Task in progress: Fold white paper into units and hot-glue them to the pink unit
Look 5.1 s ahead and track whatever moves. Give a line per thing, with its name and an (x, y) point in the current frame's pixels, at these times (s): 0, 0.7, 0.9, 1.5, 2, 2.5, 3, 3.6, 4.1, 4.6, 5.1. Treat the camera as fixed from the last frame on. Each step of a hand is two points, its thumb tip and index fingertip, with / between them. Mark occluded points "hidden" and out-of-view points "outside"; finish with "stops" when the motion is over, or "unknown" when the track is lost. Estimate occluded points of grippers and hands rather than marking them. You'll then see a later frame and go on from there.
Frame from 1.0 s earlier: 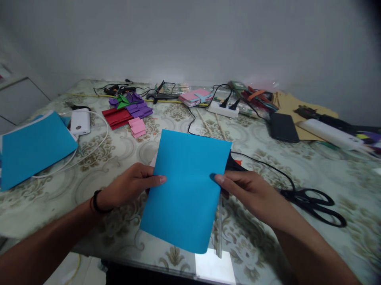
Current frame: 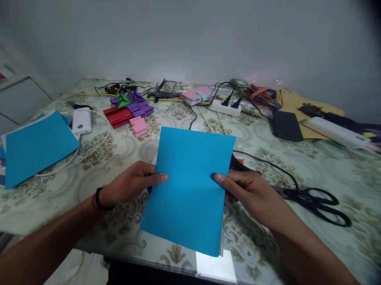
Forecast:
blue paper sheet: (189, 186) (187, 180) (189, 178) (191, 176) (198, 163) (200, 160) (199, 157) (197, 153) (197, 148) (194, 147) (190, 142)
left hand: (169, 176)/(149, 189) (166, 172)/(150, 186) (167, 173)/(151, 189) (168, 174)/(157, 190) (171, 184)/(156, 180) (167, 178)/(174, 172) (166, 175)/(172, 169) (166, 172)/(171, 164) (165, 168)/(170, 160) (162, 165)/(166, 157) (161, 162)/(165, 154)
right hand: (212, 176)/(227, 198) (212, 180)/(226, 205) (211, 178)/(225, 204) (211, 178)/(230, 201) (218, 171)/(227, 189) (219, 167)/(231, 188) (217, 170)/(229, 190) (217, 170)/(228, 191) (217, 171)/(226, 191) (209, 177)/(226, 200) (207, 174)/(225, 196)

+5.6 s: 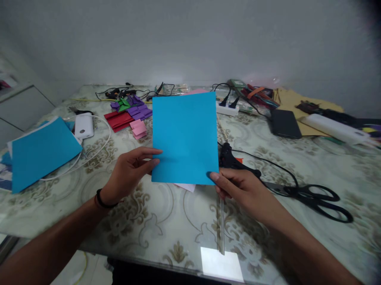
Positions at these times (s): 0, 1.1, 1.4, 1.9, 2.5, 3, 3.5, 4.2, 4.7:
blue paper sheet: (185, 140) (158, 137) (186, 200) (188, 202) (190, 208) (193, 209) (194, 216) (192, 216) (192, 212)
left hand: (159, 161)/(162, 153) (113, 133)/(103, 150) (158, 160)/(146, 173) (161, 170)/(162, 158) (164, 172)/(165, 164) (164, 173)/(164, 167) (168, 177)/(169, 170) (166, 175)/(170, 169) (166, 174)/(170, 169)
right hand: (207, 173)/(220, 196) (233, 163)/(211, 153) (234, 168)/(205, 170) (205, 173)/(210, 185) (205, 171)/(212, 185) (209, 168)/(220, 185) (206, 171)/(220, 185) (212, 167)/(225, 187) (211, 168)/(220, 186)

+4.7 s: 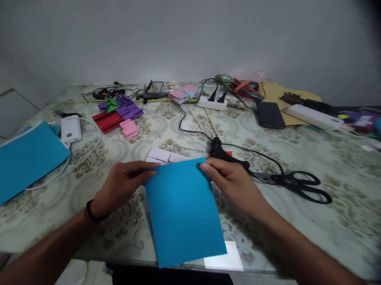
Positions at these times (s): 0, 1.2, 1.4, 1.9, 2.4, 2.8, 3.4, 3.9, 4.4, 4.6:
blue paper sheet: (183, 208) (178, 200) (177, 200) (177, 201) (181, 189) (188, 166) (186, 179) (179, 189) (176, 192) (177, 203)
left hand: (157, 173)/(160, 168) (154, 173)/(141, 186) (154, 173)/(139, 187) (155, 174)/(141, 187) (158, 177)/(151, 187) (159, 183)/(135, 191) (160, 191)/(136, 195) (159, 180)/(134, 190) (159, 182)/(134, 190) (162, 183)/(143, 192)
right hand: (200, 164)/(210, 181) (192, 174)/(198, 182) (192, 176)/(199, 185) (191, 175)/(203, 187) (200, 163)/(203, 173) (216, 147)/(211, 154) (214, 161)/(214, 148) (204, 171)/(201, 152) (202, 172)/(199, 155) (199, 177)/(192, 161)

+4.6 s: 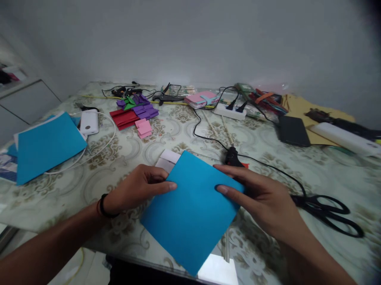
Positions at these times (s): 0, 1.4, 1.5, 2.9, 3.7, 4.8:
blue paper sheet: (192, 208) (191, 218) (191, 217) (186, 201) (190, 203) (186, 191)
left hand: (177, 186)/(156, 192) (177, 184)/(152, 192) (177, 184)/(152, 191) (171, 171)/(151, 183) (172, 172)/(154, 185) (166, 165)/(154, 177)
right hand: (216, 185)/(211, 168) (211, 191)/(201, 172) (210, 191)/(201, 171) (211, 173)/(213, 182) (228, 166)/(229, 186) (214, 173)/(214, 192)

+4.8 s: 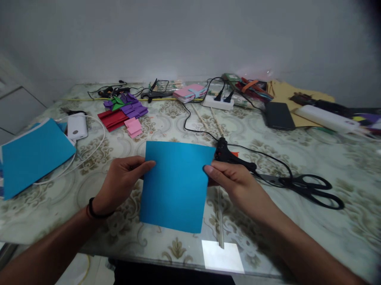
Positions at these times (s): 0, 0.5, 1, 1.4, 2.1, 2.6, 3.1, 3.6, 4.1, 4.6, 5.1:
blue paper sheet: (176, 186) (184, 189) (181, 191) (175, 181) (179, 171) (184, 166) (180, 177) (180, 182) (180, 182) (187, 194) (191, 211)
left hand: (155, 162)/(145, 176) (162, 169)/(155, 182) (156, 163)/(148, 178) (149, 157)/(145, 171) (151, 158)/(149, 164) (159, 170)/(149, 186) (155, 166)/(145, 181) (156, 166)/(148, 179) (159, 170)/(155, 179) (163, 174)/(160, 183) (167, 185)/(165, 182)
right hand: (201, 165)/(203, 184) (193, 170)/(194, 173) (203, 164)/(211, 183) (198, 169)/(217, 186) (199, 169)/(210, 187) (204, 164)/(204, 175) (202, 164)/(210, 181) (203, 164)/(207, 180) (207, 160)/(212, 174) (216, 157)/(227, 176) (212, 164)/(208, 174)

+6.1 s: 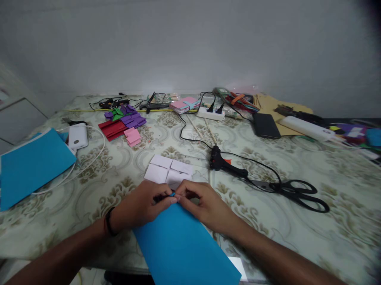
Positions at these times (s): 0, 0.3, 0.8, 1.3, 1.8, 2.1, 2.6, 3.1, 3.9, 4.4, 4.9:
blue paper sheet: (182, 245) (177, 248) (163, 208) (147, 182) (151, 181) (148, 179) (155, 174) (184, 171) (177, 182) (178, 183) (165, 157)
left hand: (175, 200)/(170, 205) (173, 196)/(167, 207) (140, 162)/(138, 172) (130, 149)/(130, 153) (134, 155)/(137, 154) (135, 154)/(137, 153) (132, 153)/(137, 155) (146, 175)/(149, 178) (148, 174)/(127, 185) unknown
right hand: (176, 196)/(176, 202) (176, 198)/(177, 205) (189, 192)/(194, 200) (205, 171)/(203, 174) (188, 194)/(176, 178) (184, 194)/(172, 174) (190, 190)/(174, 174) (214, 167)/(223, 187) (206, 169)/(206, 182) (207, 168)/(212, 185) (201, 171)/(200, 180)

